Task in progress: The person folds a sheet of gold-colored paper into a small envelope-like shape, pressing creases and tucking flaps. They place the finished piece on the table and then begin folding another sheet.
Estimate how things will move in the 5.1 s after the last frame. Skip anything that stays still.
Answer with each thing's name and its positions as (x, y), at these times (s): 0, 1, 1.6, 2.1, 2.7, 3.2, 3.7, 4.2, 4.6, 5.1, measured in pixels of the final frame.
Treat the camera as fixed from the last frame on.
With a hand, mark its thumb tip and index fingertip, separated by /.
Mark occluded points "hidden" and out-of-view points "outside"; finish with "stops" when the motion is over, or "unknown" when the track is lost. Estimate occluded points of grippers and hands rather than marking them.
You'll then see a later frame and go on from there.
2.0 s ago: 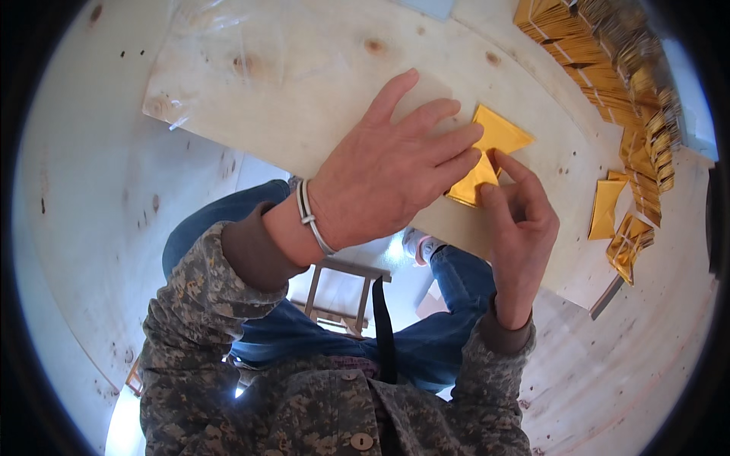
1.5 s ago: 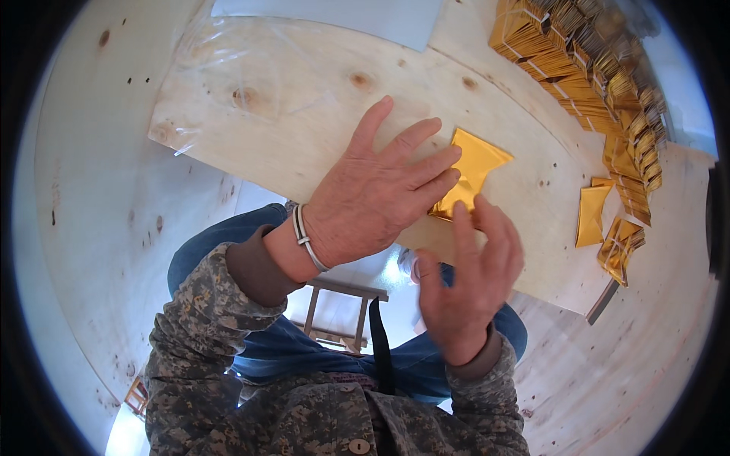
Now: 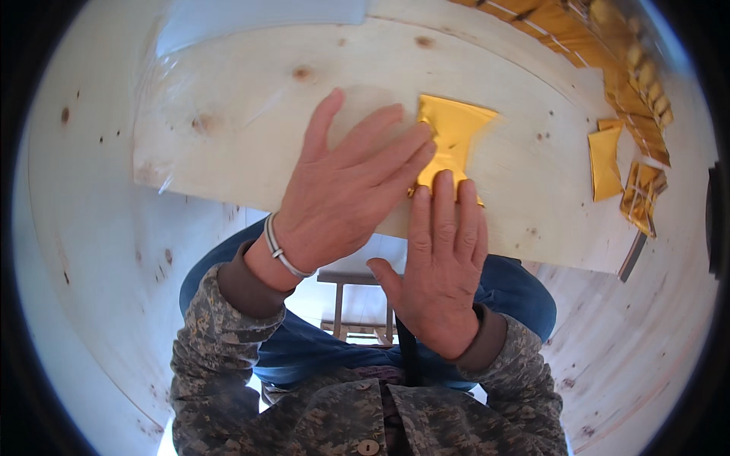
folded gold foil paper: (447, 148) (424, 145) (423, 143) (435, 149) (438, 148) (428, 145) (421, 145) stops
left hand: (393, 177)/(418, 149) (371, 167)/(410, 144) (371, 171)/(412, 145) (384, 179)/(416, 148) (380, 175)/(417, 149) (376, 173)/(412, 145) (372, 169)/(408, 145) stops
right hand: (381, 263)/(418, 191) (384, 245)/(405, 191) (387, 247)/(405, 192) (382, 261)/(410, 193) (397, 245)/(410, 195) (389, 243)/(407, 193) (386, 247)/(404, 192) (386, 249)/(403, 193) unknown

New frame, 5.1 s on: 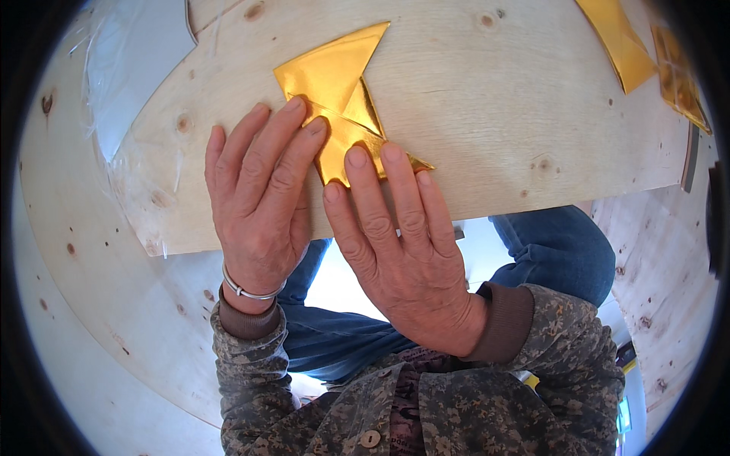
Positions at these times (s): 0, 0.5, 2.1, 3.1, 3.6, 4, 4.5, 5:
folded gold foil paper: (340, 114) (353, 112) (338, 115) (338, 113) (354, 110) (362, 108) (358, 107) (346, 112)
left hand: (296, 168)/(318, 125) (308, 176)/(325, 127) (303, 169)/(316, 125) (303, 171)/(318, 125) (317, 176)/(326, 126) (324, 179)/(330, 124) (314, 172)/(328, 124) (307, 172)/(321, 123)
right hand: (361, 240)/(335, 185) (365, 241)/(347, 186) (356, 241)/(335, 181) (375, 241)/(349, 187) (382, 242)/(361, 188) (385, 242)/(368, 187) (382, 236)/(363, 186) (377, 239)/(355, 186)

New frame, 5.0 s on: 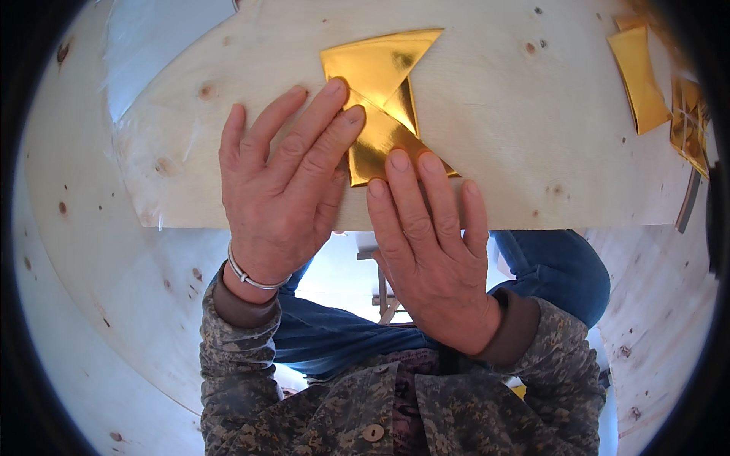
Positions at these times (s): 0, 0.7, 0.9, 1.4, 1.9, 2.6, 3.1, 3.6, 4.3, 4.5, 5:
folded gold foil paper: (378, 107) (375, 106) (383, 103) (388, 98) (390, 91) (394, 93) (388, 96) stops
left hand: (327, 161)/(353, 114) (324, 159)/(353, 115) (332, 154)/(355, 111) (338, 147)/(355, 107) (343, 139)/(363, 98) (339, 133)/(364, 95) (343, 137)/(361, 97) (341, 139)/(356, 101) (360, 140)/(361, 99) (353, 144)/(363, 100) (343, 141)/(366, 94)
right hand: (386, 238)/(376, 182) (385, 238)/(377, 183) (393, 240)/(384, 175) (383, 230)/(383, 156) (383, 212)/(385, 148) (397, 204)/(388, 146) (384, 214)/(422, 145) (376, 218)/(403, 154) (390, 216)/(422, 154) (381, 226)/(411, 165) (368, 219)/(392, 154)

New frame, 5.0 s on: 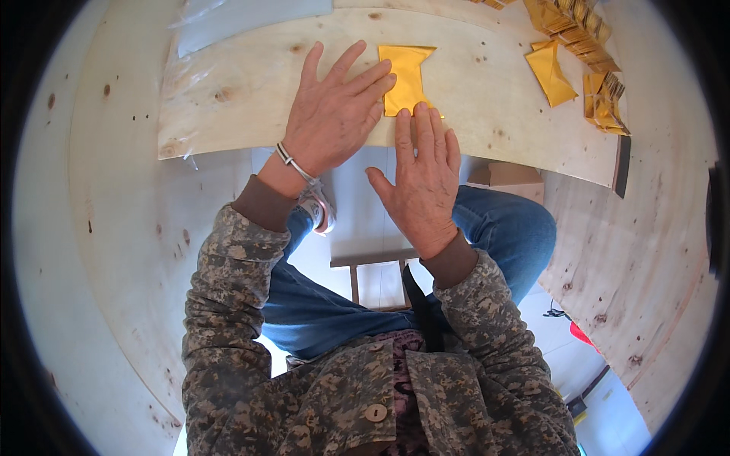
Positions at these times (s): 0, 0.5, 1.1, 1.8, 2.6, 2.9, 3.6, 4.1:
folded gold foil paper: (404, 80) (403, 79) (402, 79) (411, 145) (407, 112) (392, 54) (403, 97) (398, 100)
left hand: (373, 102)/(391, 77) (381, 105)/(393, 78) (382, 120)/(394, 79) (380, 145)/(384, 132) (383, 99)/(392, 110) (354, 48)/(377, 60) (390, 90)/(374, 83) (378, 93)/(366, 73)
right hand: (373, 171)/(402, 112) (380, 168)/(389, 110) (390, 163)/(400, 111) (490, 133)/(509, 99) (431, 95)/(415, 107) (483, 63)/(447, 61) (425, 119)/(425, 97) (408, 127)/(407, 105)

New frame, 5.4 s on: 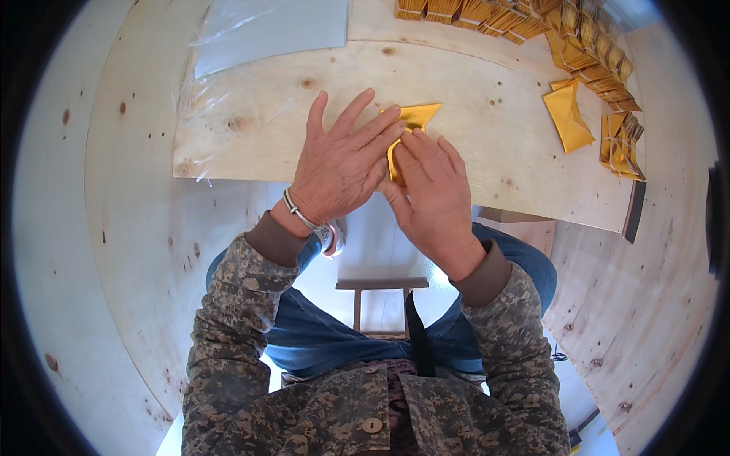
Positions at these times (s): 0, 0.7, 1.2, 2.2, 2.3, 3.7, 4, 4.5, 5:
folded gold foil paper: (408, 135) (401, 141) (407, 140) (407, 142) (407, 142) (392, 455) outside outside outside
left hand: (381, 155)/(397, 126) (386, 158)/(401, 122) (389, 160)/(400, 127) (387, 156)/(397, 122) (387, 156)/(397, 122) (375, 454)/(389, 438) outside outside outside
right hand: (383, 188)/(396, 139) (369, 173)/(405, 109) (377, 167)/(420, 109) (389, 158)/(421, 106) (390, 157)/(422, 106) outside/(406, 443) outside outside outside

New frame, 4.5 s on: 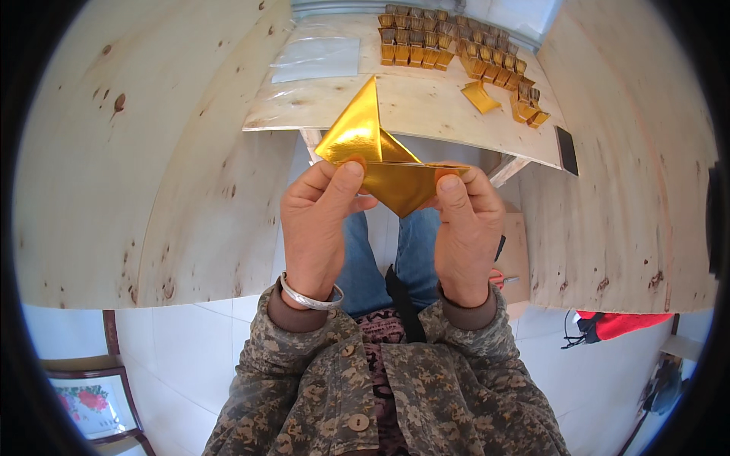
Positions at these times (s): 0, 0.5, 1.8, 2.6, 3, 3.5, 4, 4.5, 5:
folded gold foil paper: (382, 160) (380, 159) (372, 148) (376, 151) (382, 158) (397, 169) (398, 171) (400, 163) (391, 163)
left hand: (351, 163)/(362, 159) (346, 164)/(358, 160) (342, 152)/(353, 150) (344, 157)/(357, 158) (354, 161)/(365, 162) (366, 171)/(376, 168) (368, 173)/(377, 171) (370, 164)/(377, 177) (359, 159)/(370, 172)
right hand: (444, 177)/(431, 165) (443, 165)/(425, 160) (430, 432)/outside (477, 236)/(467, 229) (476, 195)/(464, 164) (452, 185)/(430, 169) (458, 182)/(431, 174) (455, 181)/(429, 171) (413, 202)/(400, 207)

